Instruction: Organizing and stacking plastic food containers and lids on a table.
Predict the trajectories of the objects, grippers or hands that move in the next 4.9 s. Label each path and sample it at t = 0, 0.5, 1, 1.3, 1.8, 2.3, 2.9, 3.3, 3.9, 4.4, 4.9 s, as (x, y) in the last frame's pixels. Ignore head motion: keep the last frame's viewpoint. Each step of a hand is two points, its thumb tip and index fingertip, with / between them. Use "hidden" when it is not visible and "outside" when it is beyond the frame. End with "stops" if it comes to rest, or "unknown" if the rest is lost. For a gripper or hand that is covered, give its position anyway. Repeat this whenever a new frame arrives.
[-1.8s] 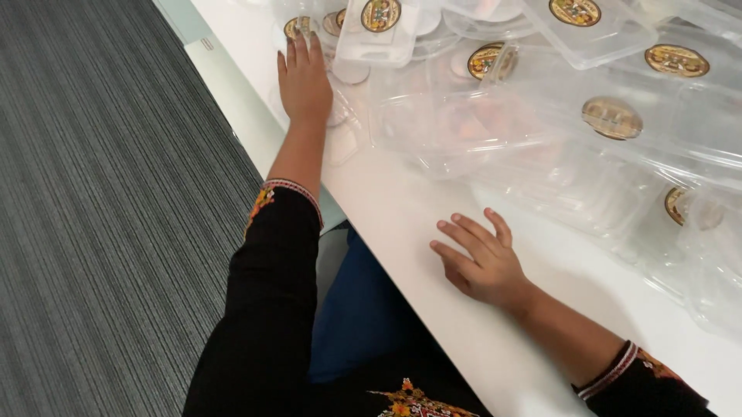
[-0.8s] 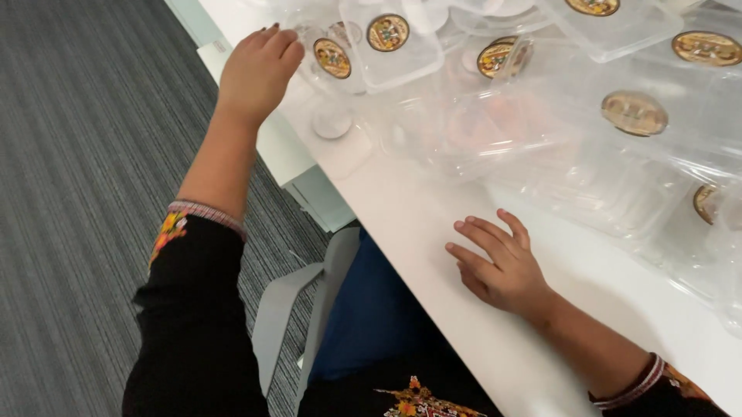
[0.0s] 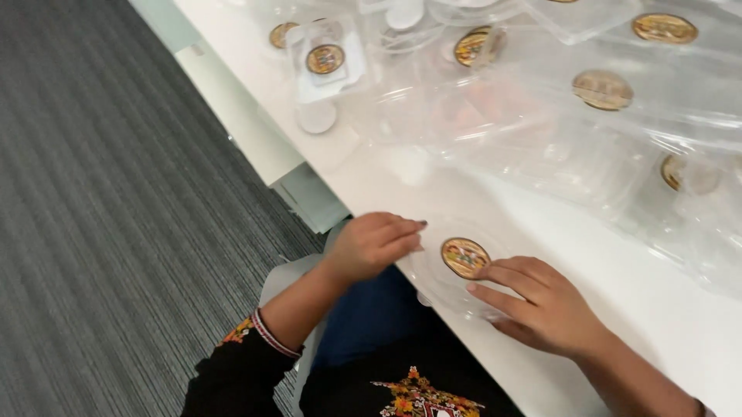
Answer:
round clear lid with gold sticker: (465, 257) (556, 291) (575, 296) (566, 284) stops
round clear lid with gold sticker: hidden hidden hidden hidden hidden hidden hidden hidden hidden (371, 29) (337, 43)
round clear lid with gold sticker: hidden hidden hidden hidden hidden hidden hidden hidden hidden (371, 30) (337, 44)
small rectangular clear lid with gold sticker: (326, 59) (326, 59) (326, 59) (326, 59) (310, 66) (303, 66) (319, 86) stops
left hand: (417, 246)/(414, 240) (487, 269)/(508, 263) (497, 275)/(521, 271) (498, 280)/(515, 283) (327, 57)/(288, 22) (281, 60)/(233, 33) (342, 55)/(342, 17) (360, 65)/(382, 40) (362, 6)/outside outside outside
right hand: (487, 317)/(470, 285) (546, 355)/(555, 328) (550, 353)/(574, 318) (549, 352)/(577, 320) (566, 352)/(590, 320) (572, 354)/(591, 321) (569, 345)/(585, 312) (567, 342)/(582, 310) (566, 342)/(581, 310) (495, 284)/(501, 251) (452, 154)/(435, 127)

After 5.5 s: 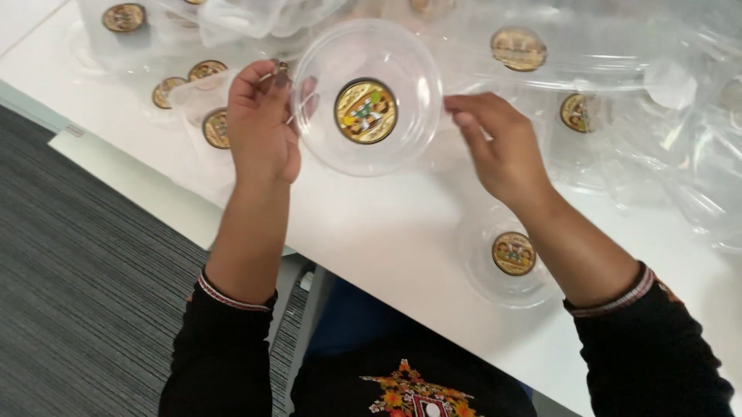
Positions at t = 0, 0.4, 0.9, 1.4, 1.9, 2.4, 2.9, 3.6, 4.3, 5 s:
round clear lid with gold sticker: (366, 109) (523, 179) (557, 246) (570, 245) (575, 243) (593, 245) (566, 230) (572, 247) (680, 264) (550, 266)
round clear lid with gold sticker: (366, 111) (517, 181) (549, 247) (559, 244) (561, 242) (576, 244) (551, 229) (551, 245) (474, 191) (428, 189)
left hand: (282, 81)/(271, 68) (423, 162)/(435, 144) (491, 233)/(502, 220) (500, 265)/(520, 226) (510, 262)/(515, 261) (547, 299)/(551, 289) (550, 284)/(540, 284) (573, 295)/(549, 285) (376, 179)/(379, 200) (347, 167)/(350, 193)
right hand: (459, 119)/(449, 100) (597, 185)/(600, 164) (601, 246)/(607, 226) (595, 241)/(593, 223) (589, 241)/(587, 218) (537, 289)/(574, 274) (567, 265)/(584, 284) (574, 282)/(578, 298) outside (516, 301)/(533, 296)

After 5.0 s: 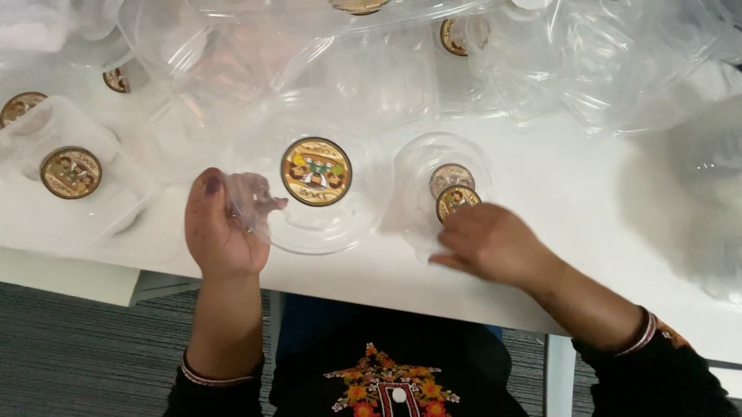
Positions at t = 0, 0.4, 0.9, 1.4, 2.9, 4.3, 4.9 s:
round clear lid with gold sticker: (458, 206) (458, 214) (449, 190) (435, 191) (436, 193) (436, 193) (442, 186)
round clear lid with gold sticker: (315, 171) (385, 217) (409, 227) (411, 192) (481, 211) (442, 192) (444, 185)
left hand: (216, 178)/(232, 204) (313, 183)/(336, 176) (343, 195)/(364, 190) (341, 186)/(354, 196) (377, 209)/(383, 209) (392, 249)/(395, 143) (402, 246)/(413, 145)
right hand: (443, 249)/(456, 239) (476, 169)/(479, 158) (470, 147)/(479, 143) (459, 152)/(472, 149) (500, 160)/(494, 148) (499, 190)/(496, 171) (490, 182)/(501, 159)

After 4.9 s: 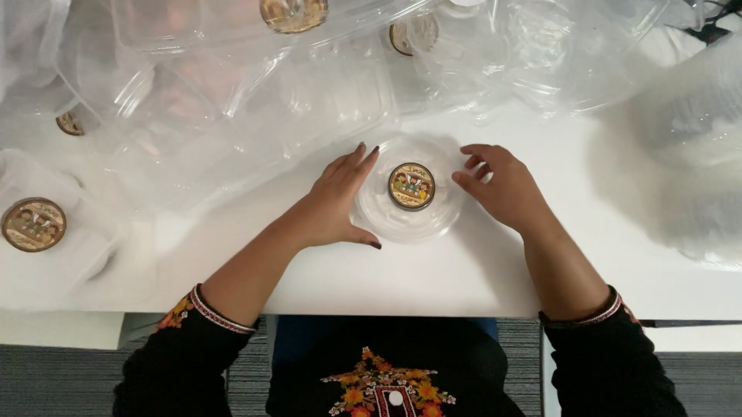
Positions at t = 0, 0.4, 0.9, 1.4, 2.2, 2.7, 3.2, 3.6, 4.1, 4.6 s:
round clear lid with gold sticker: (409, 188) (419, 186) (422, 199) (422, 199) (415, 195) (410, 193) (439, 183) (561, 218) outside outside
round clear lid with gold sticker: (410, 186) (420, 185) (424, 199) (424, 199) (417, 194) (412, 191) (439, 182) (561, 217) outside outside
round clear lid with gold sticker: (412, 185) (422, 184) (424, 198) (424, 198) (416, 193) (412, 190) (440, 181) (564, 217) outside outside
left hand: (377, 250)/(376, 149) (387, 244)/(386, 157) (366, 188)/(354, 147) (331, 169)/(331, 162) (350, 192)/(352, 165) (356, 195)/(355, 181) (378, 188)/(382, 168) (490, 208)/(500, 190) (511, 219)/(524, 215) (507, 222)/(519, 225)
right hand: (455, 177)/(464, 153) (444, 184)/(441, 154) (417, 139)/(405, 131) (343, 67)/(327, 56) (471, 198)/(479, 180) (457, 190)/(467, 172) (487, 182)/(491, 156) (601, 245)/(612, 224) outside outside

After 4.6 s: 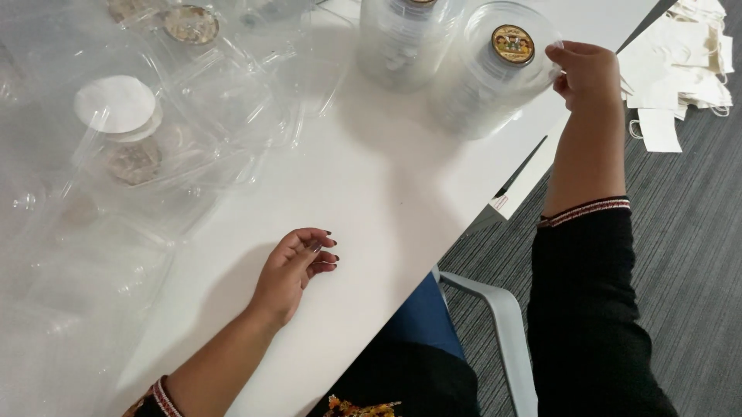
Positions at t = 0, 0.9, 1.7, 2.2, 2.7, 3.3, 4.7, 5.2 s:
round clear lid with gold sticker: (510, 47) (452, 78) hidden hidden hidden hidden hidden hidden
round clear lid with gold sticker: (511, 46) (452, 77) hidden hidden hidden hidden hidden hidden
round clear lid with gold sticker: (512, 44) (427, 58) stops
clear compartment tray lid with gold sticker: hidden hidden hidden hidden (295, 194) (290, 282) (257, 258) (257, 258)
left hand: (315, 245)/(326, 237) (314, 276)/(318, 266) (199, 261)/(179, 241) (155, 273)/(149, 249) (164, 275)/(202, 255) (200, 278)/(224, 273) (239, 305)/(189, 279) (235, 304)/(184, 285)
right hand: (551, 47)/(555, 48) (192, 195)/(167, 176) unknown

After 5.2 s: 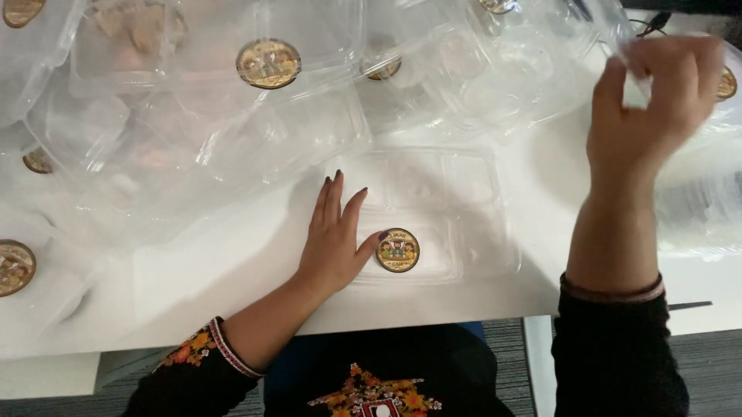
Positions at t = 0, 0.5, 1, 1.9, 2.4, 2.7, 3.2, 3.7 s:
clear compartment tray lid with gold sticker: (427, 217) (427, 217) (427, 217) (457, 226) (472, 226) (472, 224) (467, 224) (475, 231)
clear compartment tray lid with gold sticker: (603, 29) (602, 258) (447, 210) (463, 219) (479, 211) (480, 213) (471, 221) (480, 226)
left hand: (380, 235)/(361, 192) (380, 227)/(366, 190) (363, 215)/(357, 216) (387, 187)/(380, 150) (401, 169)/(399, 136) (397, 159)/(392, 128) (392, 155)/(389, 131) (406, 169)/(418, 143)
right hand: (630, 63)/(633, 59) (603, 342)/(605, 313) (425, 275)/(423, 248) (553, 184)/(562, 158) (587, 193)/(591, 174) (573, 223)/(590, 202) (575, 233)/(589, 211) (569, 249)/(586, 214)

